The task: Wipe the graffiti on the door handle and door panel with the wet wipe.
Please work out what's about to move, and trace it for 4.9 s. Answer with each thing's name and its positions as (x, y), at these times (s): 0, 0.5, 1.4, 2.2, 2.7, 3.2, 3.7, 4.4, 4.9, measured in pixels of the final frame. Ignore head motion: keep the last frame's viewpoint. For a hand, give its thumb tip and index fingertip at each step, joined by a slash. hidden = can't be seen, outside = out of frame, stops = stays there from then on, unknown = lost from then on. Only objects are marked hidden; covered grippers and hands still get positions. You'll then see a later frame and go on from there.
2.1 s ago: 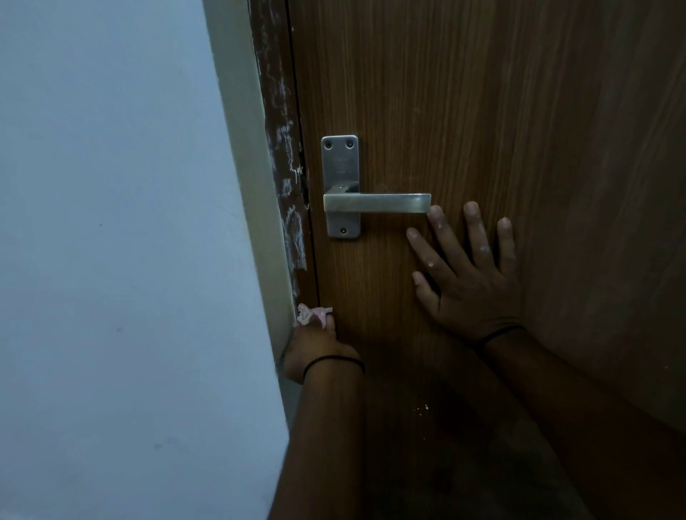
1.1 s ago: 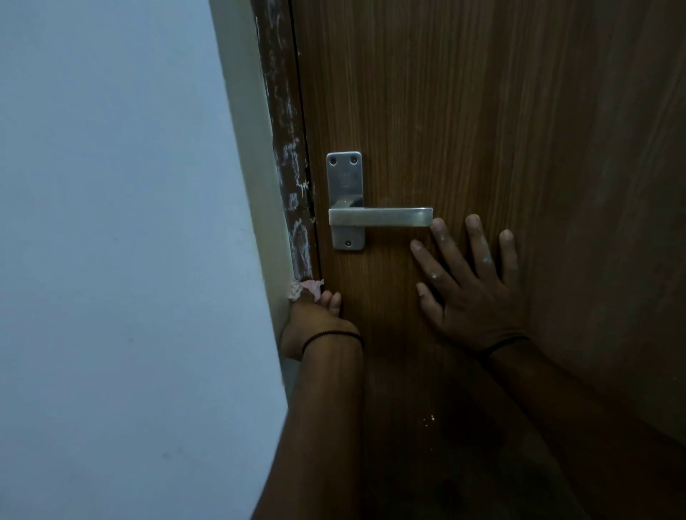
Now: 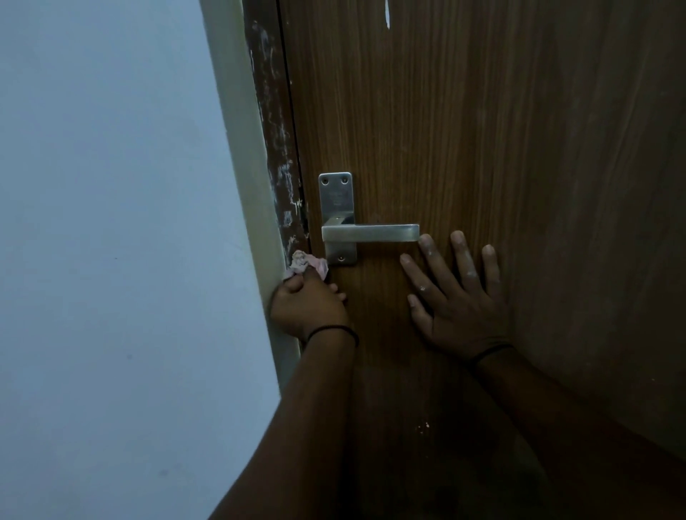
crumpled pinkish-white wet wipe: (308, 265) (310, 269) (295, 203) (293, 45) outside (274, 82) (272, 17) (291, 61) (301, 165)
left hand: (312, 267)/(316, 269) (305, 272)/(311, 278) (290, 210)/(291, 213) (283, 56)/(280, 60) (288, 50)/(268, 6) (297, 125)/(259, 76) (285, 67)/(249, 12) (308, 119)/(273, 55) (298, 180)/(293, 169)
right hand: (412, 292)/(412, 251) (402, 238)/(412, 187) (417, 229)/(419, 177) (368, 102)/(355, 40) (369, 104)/(359, 43) (370, 102)/(364, 41) stops

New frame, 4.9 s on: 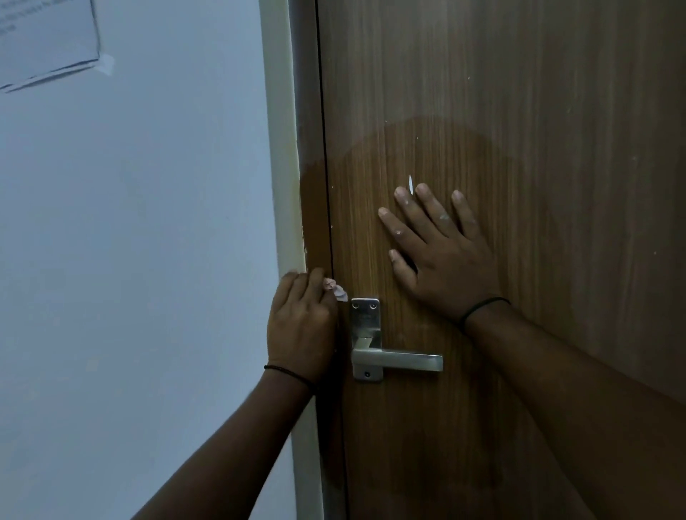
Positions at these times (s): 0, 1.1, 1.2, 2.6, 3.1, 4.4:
crumpled pinkish-white wet wipe: (336, 289) (328, 344) (329, 340) (330, 364) (332, 292) (329, 368)
left hand: (333, 303)/(328, 292) (329, 366)/(328, 366) (330, 360)/(328, 361) (339, 377)/(332, 362) (330, 292)/(333, 286) (336, 385)/(333, 373)

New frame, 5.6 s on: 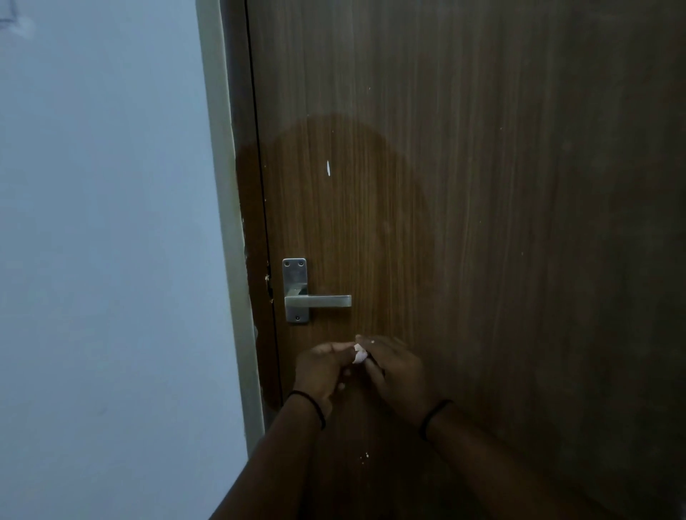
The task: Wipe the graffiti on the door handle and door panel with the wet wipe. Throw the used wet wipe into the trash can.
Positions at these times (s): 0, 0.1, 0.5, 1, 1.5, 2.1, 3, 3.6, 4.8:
crumpled pinkish-white wet wipe: (359, 354) (368, 315) (370, 177) (385, 315) (395, 349) (286, 296) (362, 320) (379, 223) outside
left hand: (359, 347)/(357, 347) (354, 333)/(358, 343) (350, 353)/(356, 362) (353, 353)/(359, 362) (338, 341)/(345, 350) (266, 331)/(284, 337) (353, 339)/(358, 322) (370, 225)/(375, 221) (675, 69)/outside
right hand: (367, 362)/(359, 341) (376, 320)/(365, 309) (383, 193)/(371, 178) (385, 323)/(380, 319) (398, 344)/(395, 344) (302, 310)/(290, 293) (360, 327)/(359, 313) (390, 218)/(386, 216) outside/(684, 62)

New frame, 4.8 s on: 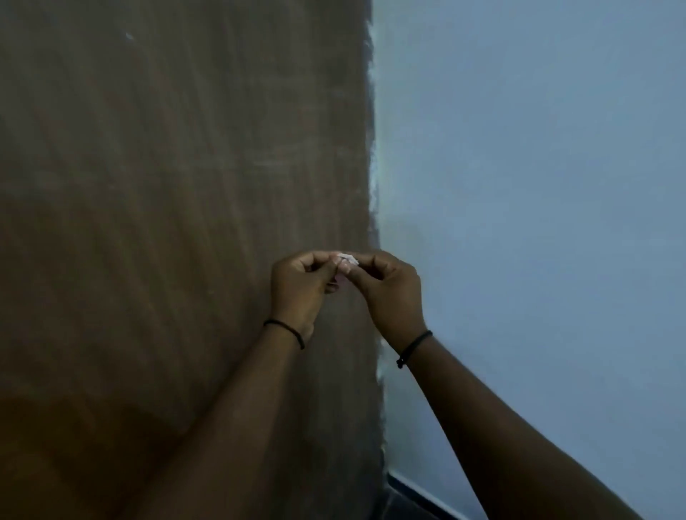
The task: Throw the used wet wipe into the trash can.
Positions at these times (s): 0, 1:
crumpled pinkish-white wet wipe: (345, 261) outside
left hand: (339, 260)/(346, 258) outside
right hand: (346, 264)/(344, 261) outside

